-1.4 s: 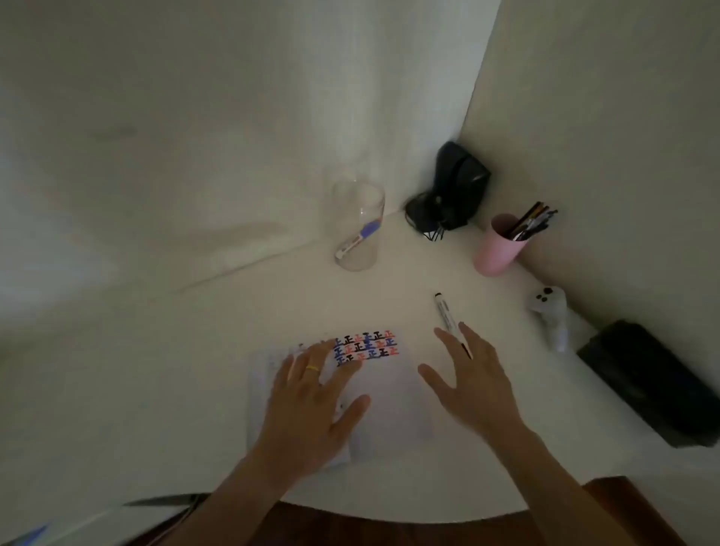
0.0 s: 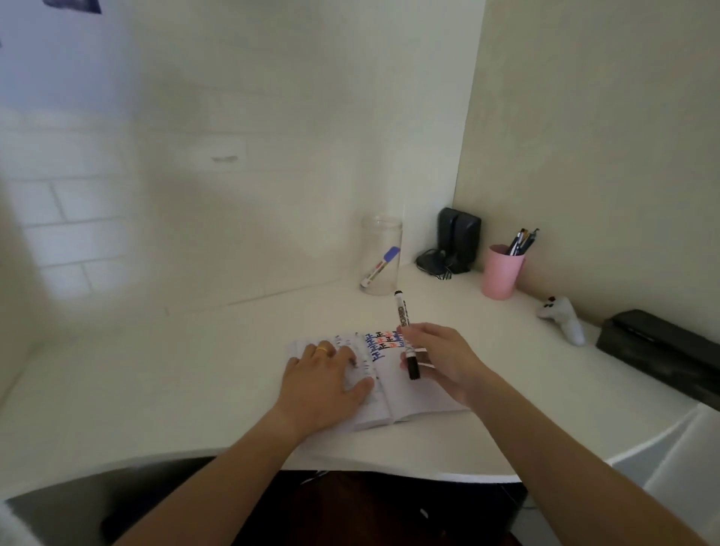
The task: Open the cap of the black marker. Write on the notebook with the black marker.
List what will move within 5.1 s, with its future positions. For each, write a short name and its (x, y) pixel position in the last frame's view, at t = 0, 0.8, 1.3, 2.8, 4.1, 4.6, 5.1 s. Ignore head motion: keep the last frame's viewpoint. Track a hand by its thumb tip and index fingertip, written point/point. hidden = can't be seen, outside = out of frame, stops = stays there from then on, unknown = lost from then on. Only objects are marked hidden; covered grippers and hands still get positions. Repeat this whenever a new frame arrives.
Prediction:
black whiteboard marker with white barrel: (406, 332) (406, 314) (411, 303) (433, 317) (424, 334) stops
black marker cap: (413, 367) (376, 325) (382, 324) (357, 326) stops
left hand: (369, 377)/(352, 359) (374, 310)/(371, 309) (394, 325)/(385, 337) (367, 343)/(364, 337) (364, 344)/(350, 338) stops
right hand: (401, 331)/(397, 336) (398, 319)/(396, 315) (395, 297)/(388, 319) (403, 325)/(400, 327) (397, 345)/(397, 343) stops

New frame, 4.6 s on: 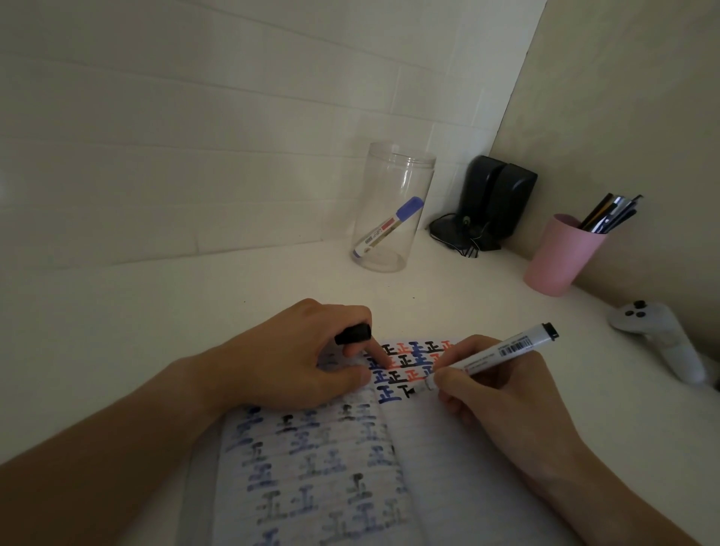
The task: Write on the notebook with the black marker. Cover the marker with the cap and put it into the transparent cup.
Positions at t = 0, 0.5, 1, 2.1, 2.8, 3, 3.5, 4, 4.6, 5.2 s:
black whiteboard marker with white barrel: (489, 358) (486, 361) (494, 359) (459, 306) (440, 303) (441, 306) (438, 319) (400, 359) (446, 87) (390, 212)
black marker cap: (354, 334) (354, 334) (354, 333) (356, 300) (369, 304) (364, 311) (373, 297) (381, 283) (495, 44) (402, 173)
left hand: (365, 365)/(340, 355) (366, 364)/(340, 355) (364, 362)/(348, 356) (370, 307)/(368, 300) (382, 287)/(352, 332) (384, 304)/(356, 346) (382, 317)/(349, 361) (373, 283)/(370, 320) (340, 271)/(334, 274) (340, 273)/(329, 273)
right hand: (434, 377)/(434, 375) (429, 380)/(431, 380) (439, 379)/(442, 379) (436, 298)/(428, 294) (433, 314)/(453, 277) (455, 297)/(456, 291) (442, 308)/(453, 311) (386, 369)/(388, 325) (474, 63)/(508, 43) (409, 141)/(411, 142)

